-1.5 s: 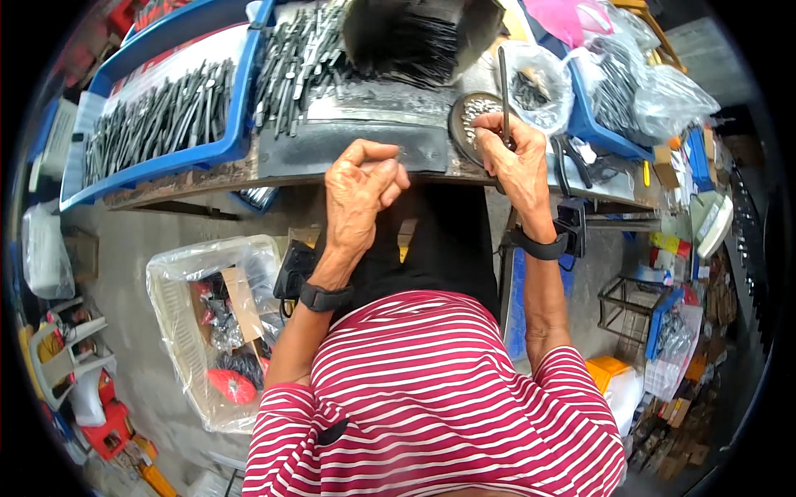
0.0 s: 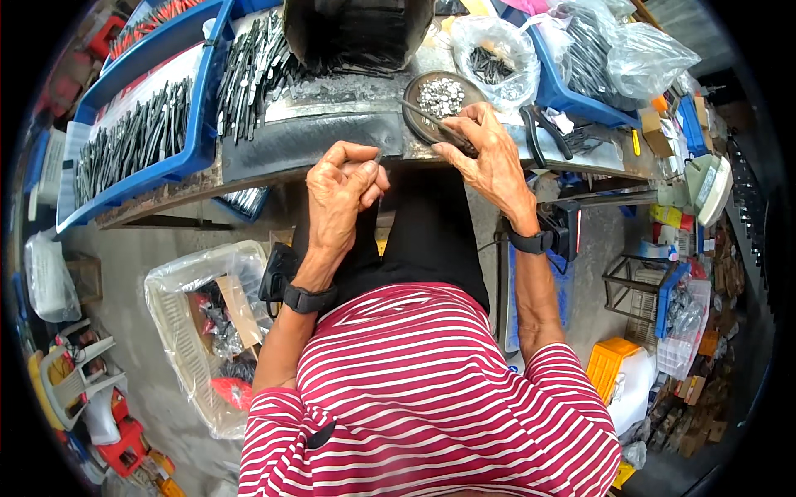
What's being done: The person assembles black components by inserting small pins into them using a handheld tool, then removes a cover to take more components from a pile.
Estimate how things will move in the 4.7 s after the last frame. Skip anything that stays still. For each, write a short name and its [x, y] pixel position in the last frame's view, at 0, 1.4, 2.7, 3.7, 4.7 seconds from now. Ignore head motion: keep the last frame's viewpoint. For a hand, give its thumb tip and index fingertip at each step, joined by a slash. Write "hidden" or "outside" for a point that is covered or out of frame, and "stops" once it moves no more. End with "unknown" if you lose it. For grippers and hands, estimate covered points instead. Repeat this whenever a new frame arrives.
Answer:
black-handled screwdriver: [448, 132] [465, 151] [504, 145] [516, 94] [470, 70]
slim black component: hidden [408, 166] [442, 132] [428, 129] [418, 142]
left hand: [375, 160]/[376, 151] [404, 168]/[409, 158] [438, 135]/[443, 127] [423, 136]/[428, 128] [413, 145]/[418, 138]
right hand: [443, 149]/[451, 125] [421, 164]/[429, 147] [450, 130]/[468, 102] [490, 95]/[486, 89] [486, 79]/[488, 78]

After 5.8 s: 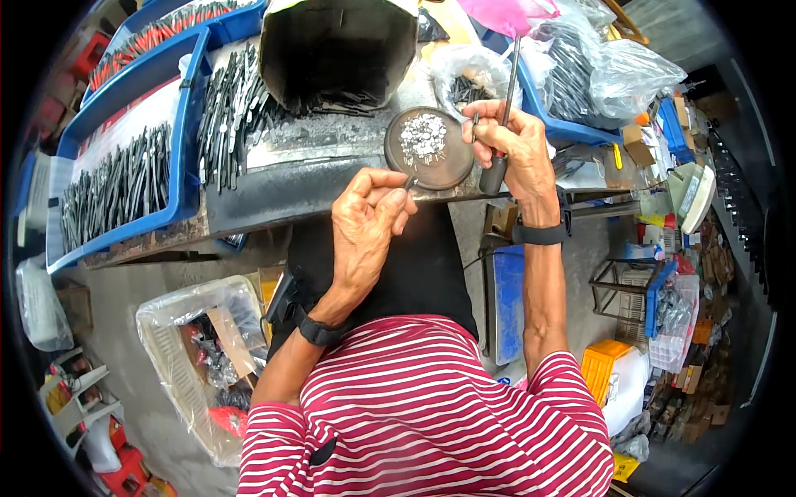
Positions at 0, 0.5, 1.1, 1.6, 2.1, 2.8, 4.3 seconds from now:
black-handled screwdriver: [505, 122] [472, 149] [469, 161] [472, 171] [464, 173] [443, 164] [447, 114]
slim black component: [408, 185] [415, 187] [416, 189] [416, 197] [406, 198] [385, 188] [361, 170]
small dark metal insert: [475, 124] [434, 157] [431, 168] [428, 182] [417, 185] [391, 175] [373, 158]
left hand: [405, 189]/[404, 179] [411, 197]/[410, 186] [412, 200]/[410, 189] [412, 204]/[408, 196] [404, 204]/[399, 195] [380, 191]/[378, 179] [357, 175]/[354, 166]
right hand: [482, 125]/[470, 115] [443, 152]/[431, 144] [441, 161]/[430, 155] [443, 173]/[433, 165] [432, 174]/[424, 167] [404, 164]/[400, 148] [432, 118]/[427, 84]

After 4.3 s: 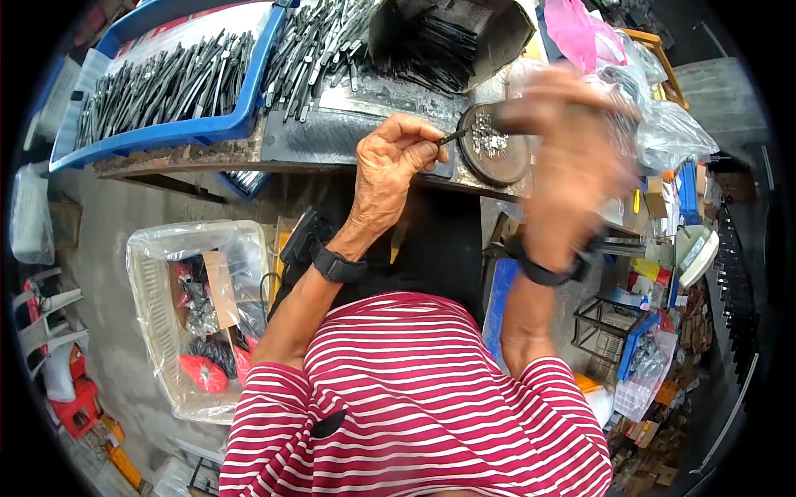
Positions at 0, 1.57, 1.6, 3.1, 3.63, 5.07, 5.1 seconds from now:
black-handled screwdriver: [578, 118] [654, 143] [673, 157] [524, 156] stops
slim black component: [440, 142] [455, 146] [456, 146] [472, 158] [471, 170] stops
small dark metal insert: [455, 134] [469, 141] [471, 142] [485, 153] [481, 166] stops
left hand: [436, 145]/[434, 135] [449, 148]/[451, 143] [449, 148]/[451, 143] [438, 173]/[468, 159] [461, 175]/[463, 162] [462, 178]/[469, 166] [460, 178]/[469, 164]
right hand: [567, 116]/[570, 90] [648, 138]/[649, 115] [674, 152]/[676, 128] [503, 153]/[491, 147] [500, 152]/[485, 158] [504, 154]/[493, 181] [503, 153]/[492, 181]

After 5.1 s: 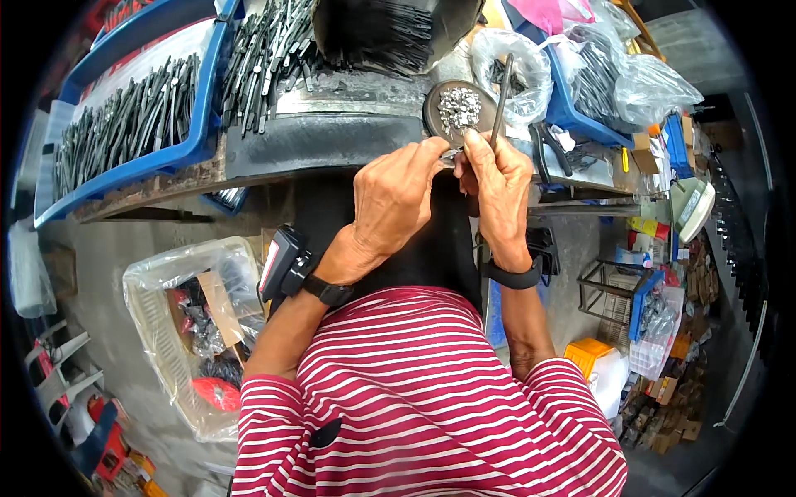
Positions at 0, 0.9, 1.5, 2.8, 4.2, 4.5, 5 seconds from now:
black-handled screwdriver: [495, 134] [523, 59] [559, 95] [480, 146] [467, 167] [498, 161] [510, 157]
slim black component: [446, 155] [404, 119] [406, 117] [408, 135] [426, 149] stops
small dark metal insert: [455, 152] [416, 111] [415, 112] [418, 126] [437, 134] stops
left hand: [433, 163]/[439, 148] [401, 124]/[401, 118] [404, 125]/[405, 117] [400, 151]/[405, 138] [417, 159]/[418, 149] stops
right hand: [474, 132]/[466, 162] [491, 51]/[480, 37] [528, 79]/[528, 71] [472, 155]/[480, 132] [468, 166]/[468, 152] [456, 159]/[461, 153] [465, 139]/[470, 131]

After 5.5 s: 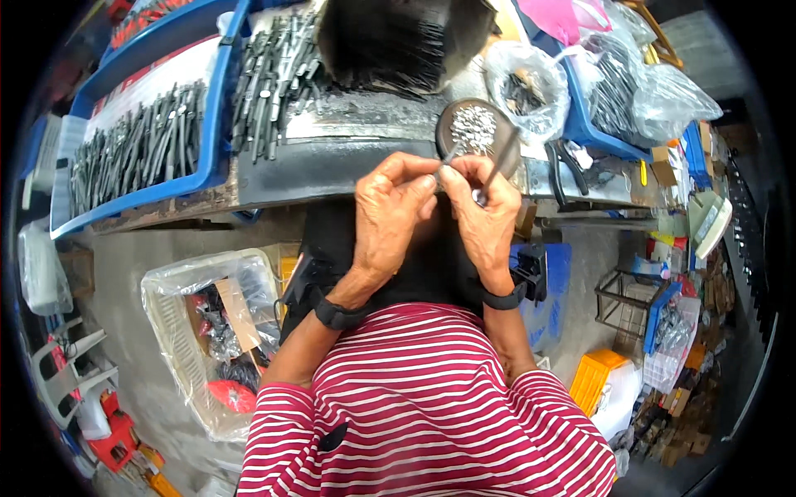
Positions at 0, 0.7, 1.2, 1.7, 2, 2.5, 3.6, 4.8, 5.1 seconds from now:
black-handled screwdriver: [491, 176] [478, 175] [462, 191] [483, 191] [493, 194] [498, 192] [488, 195] [513, 185] [531, 123]
bunch of black components: [400, 57] [400, 57] [400, 57] [400, 57] [400, 57] [416, 65] [403, 76] [396, 87] [406, 87]
left hand: [434, 180]/[438, 169] [439, 181]/[442, 173] [265, 89]/[276, 60] [315, 79]/[323, 55] [384, 65]/[392, 48] [419, 48]/[422, 31] [417, 104]/[414, 75] [399, 60]/[384, 25] [400, 78]/[393, 38]
right hand: [448, 170]/[451, 173] [455, 157]/[446, 181] [434, 177]/[424, 189] [457, 181]/[447, 171] [473, 186]/[464, 166] [473, 190]/[461, 178] [463, 192]/[455, 185] [488, 185]/[477, 177] [505, 104]/[496, 88]

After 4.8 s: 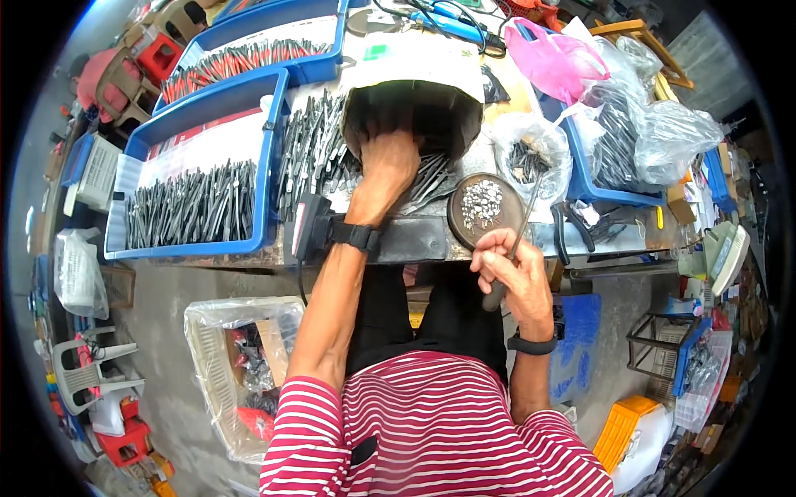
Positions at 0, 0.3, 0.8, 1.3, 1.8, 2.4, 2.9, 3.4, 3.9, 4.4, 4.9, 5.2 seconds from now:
black-handled screwdriver: [512, 251] [528, 193] [491, 159] [501, 168] [506, 166] [509, 170] [515, 168] [513, 174] [516, 171] [524, 170] [566, 191] [621, 261]
white sack with green label: [414, 94] [414, 94] [418, 95] [440, 96] [450, 95] [452, 90] [463, 83] [466, 80] [476, 72] [497, 61] [548, 77] [625, 144]
bunch of black components: [417, 162] [423, 165] [420, 169] [434, 166] [437, 164] [438, 166] [441, 164] stops
left hand: [417, 137]/[402, 105] [417, 158]/[409, 120] [352, 134]/[346, 120] [375, 120]/[370, 120] [382, 121]/[388, 116] [387, 119]/[393, 105] [391, 112]/[393, 103] [400, 125]/[403, 124] [408, 123]/[406, 115] [410, 125]/[412, 121] [412, 132]/[404, 118] [410, 133]/[403, 118]
right hand: [489, 253]/[481, 246] [503, 179]/[498, 162] [464, 130]/[469, 147] [489, 140]/[482, 149] [499, 136]/[489, 140] [501, 124]/[491, 140] [510, 120]/[497, 135] [511, 112]/[500, 128] [519, 112]/[504, 121] [530, 121]/[516, 120] [579, 134]/[562, 138] [637, 209]/[626, 215]

